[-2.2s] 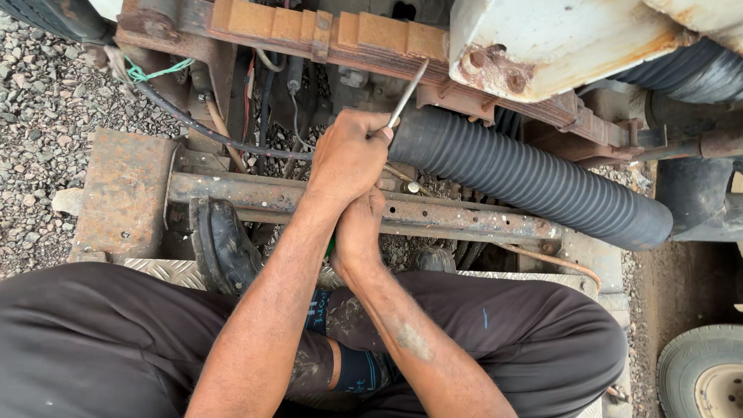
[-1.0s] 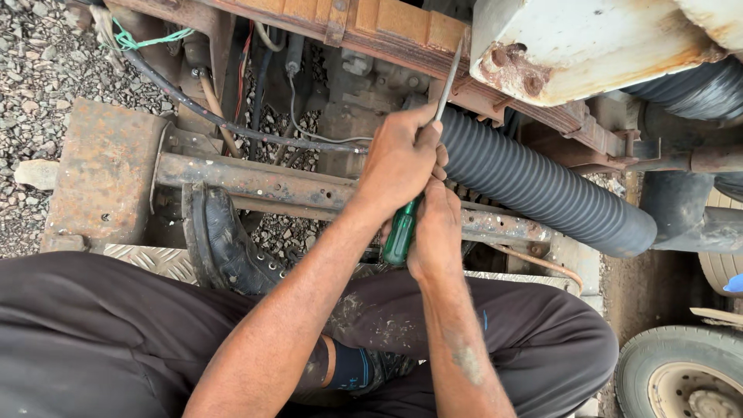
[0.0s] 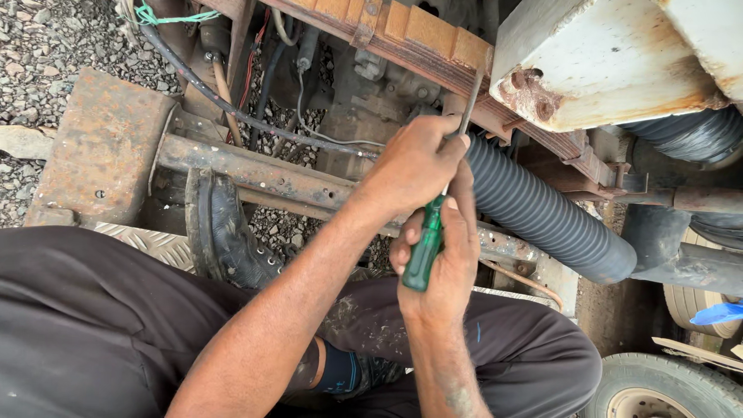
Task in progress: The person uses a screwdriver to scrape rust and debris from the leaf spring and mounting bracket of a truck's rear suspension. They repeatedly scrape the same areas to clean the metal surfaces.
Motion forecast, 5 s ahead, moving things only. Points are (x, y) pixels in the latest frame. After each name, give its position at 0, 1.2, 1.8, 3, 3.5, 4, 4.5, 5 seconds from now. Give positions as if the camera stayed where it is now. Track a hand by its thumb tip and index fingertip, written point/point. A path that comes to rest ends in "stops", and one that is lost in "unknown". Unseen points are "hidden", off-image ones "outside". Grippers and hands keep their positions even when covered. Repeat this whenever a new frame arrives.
green-handled screwdriver: (447, 176) (467, 141) (464, 144) (425, 186) (450, 220) (526, 209) (571, 194) (583, 182)
left hand: (464, 137)/(461, 139) (459, 128)/(472, 107) (463, 137)/(471, 109) (444, 158)/(443, 163) (462, 174)/(469, 171) (463, 172)/(467, 147) (460, 172)/(459, 149) (457, 166)/(456, 147)
right hand: (455, 206)/(459, 167) (477, 144)/(454, 121) (472, 167)/(466, 128) (427, 207)/(427, 174) (440, 277)/(456, 235) (516, 264)/(538, 226) (578, 207)/(567, 213) (599, 204)/(590, 209)

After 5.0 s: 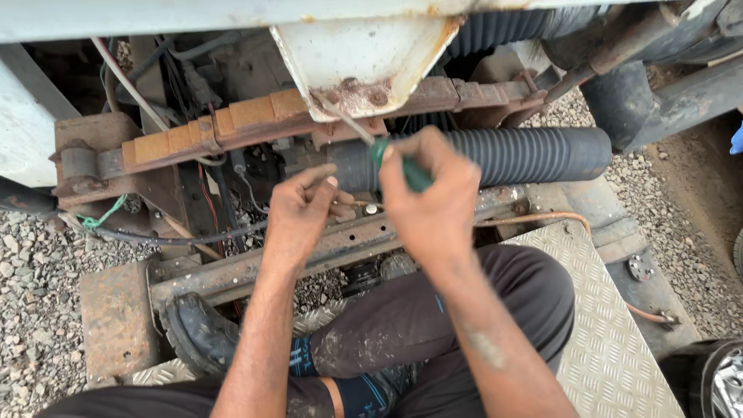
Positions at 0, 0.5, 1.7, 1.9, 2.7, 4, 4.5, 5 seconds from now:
green-handled screwdriver: (376, 145) (385, 121) (381, 80) (405, 72) (399, 90) (395, 91) (409, 112) (431, 100)
left hand: (334, 181)/(334, 165) (333, 184)/(335, 168) (337, 192)/(335, 178) (338, 194)/(335, 180) (336, 196)/(334, 183) (336, 200)/(333, 185) stops
right hand: (398, 153)/(402, 158) (415, 94)/(426, 95) (480, 18)/(452, 83) (483, 13)/(452, 74) (492, 40)/(461, 97) (482, 53)/(455, 78) (490, 102)/(459, 131) (510, 90)/(478, 115)

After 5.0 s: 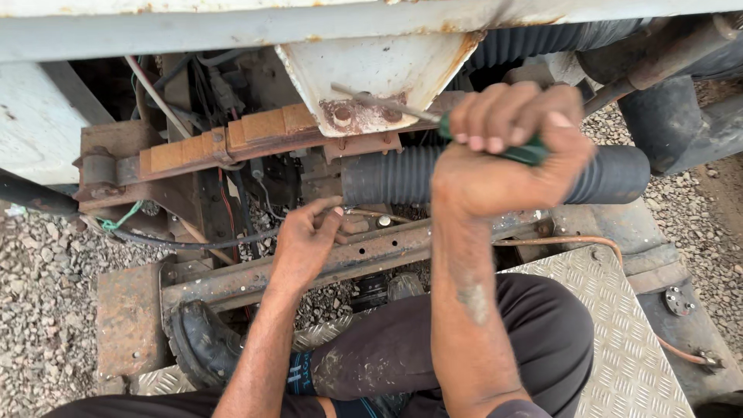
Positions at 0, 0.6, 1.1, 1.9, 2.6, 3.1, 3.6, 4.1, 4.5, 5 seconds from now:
green-handled screwdriver: (441, 122) (399, 124) (398, 123) (405, 132) (390, 131) (410, 126) (408, 126) (390, 129) (396, 129) (403, 143)
right hand: (529, 115)/(492, 140) (491, 120)/(462, 143) (489, 115)/(461, 140) (481, 124)/(459, 131) (471, 123)/(447, 126) (497, 115)/(469, 121) (479, 121)/(456, 124) (461, 125)/(437, 127) (464, 124)/(443, 128) (484, 124)/(448, 140)

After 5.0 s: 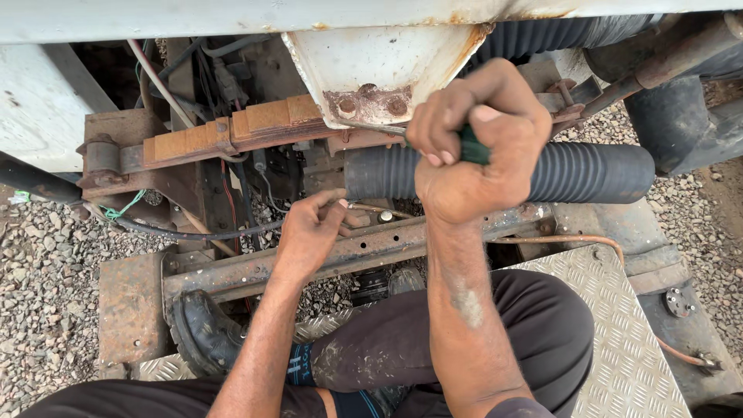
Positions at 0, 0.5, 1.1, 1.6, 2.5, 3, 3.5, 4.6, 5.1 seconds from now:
green-handled screwdriver: (410, 132) (394, 122) (367, 131) (368, 149) (414, 147) (412, 151) (408, 144) (402, 137) (411, 150)
right hand: (493, 114)/(456, 130) (469, 107)/(442, 123) (436, 132)/(415, 135) (452, 127)/(425, 139) (512, 132)/(482, 146) (495, 114)/(462, 137) (482, 124)/(452, 145) (498, 123)/(469, 140) (494, 118)/(465, 141)

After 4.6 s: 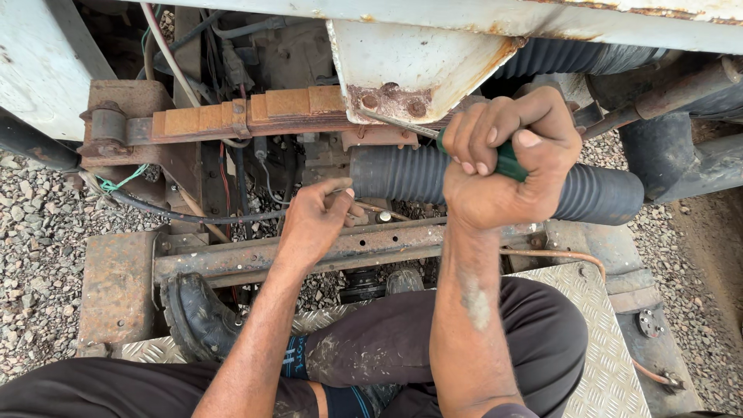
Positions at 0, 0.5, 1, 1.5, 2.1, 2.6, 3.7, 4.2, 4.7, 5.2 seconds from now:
green-handled screwdriver: (440, 137) (448, 151) (456, 141) (453, 137) (443, 139) (450, 140) (342, 173) (339, 176) (340, 178) (343, 172)
left hand: (349, 197)/(347, 182) (349, 197)/(347, 183) (350, 195)/(349, 181) (348, 197)/(346, 183) (349, 197)/(349, 183) (350, 195)/(350, 182) (339, 200)/(341, 196) (339, 198)/(338, 206) (339, 201)/(338, 210) (345, 229)/(341, 196)
right hand: (539, 133)/(505, 147) (535, 128)/(500, 148) (561, 139)/(523, 153) (553, 128)/(514, 144) (518, 138)/(487, 150) (561, 147)/(523, 154) (292, 236)/(297, 225) (284, 208)/(298, 215) (274, 231)/(299, 238) (291, 209)/(297, 223)

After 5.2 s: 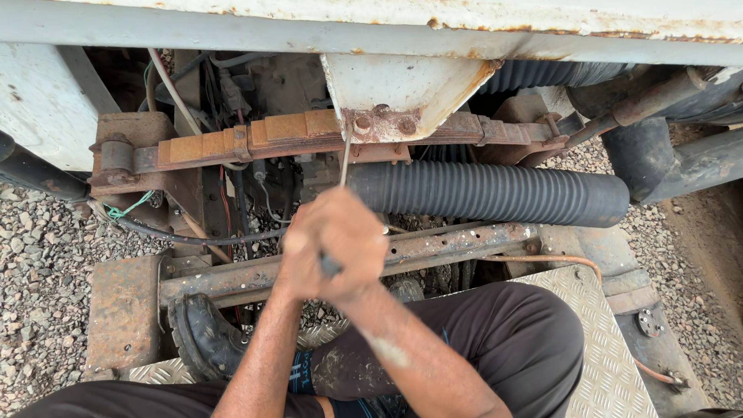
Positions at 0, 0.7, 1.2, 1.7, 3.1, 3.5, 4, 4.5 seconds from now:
green-handled screwdriver: (342, 189) (359, 171) (404, 104) (428, 112) (431, 102) (450, 88) (443, 81) (429, 79)
left hand: (345, 243)/(340, 212) (344, 206)/(344, 212) (349, 206)/(350, 193) (341, 212)/(339, 199) (351, 208)/(351, 198) (351, 209)/(349, 198) (352, 212)/(351, 199) (353, 216)/(352, 203)
right hand: (296, 226)/(301, 238) (348, 206)/(342, 213) (415, 102)/(409, 96) (431, 112)/(424, 115) (403, 100)/(400, 100) (427, 92)/(424, 95) (411, 87)/(405, 94) (411, 89)/(407, 92)

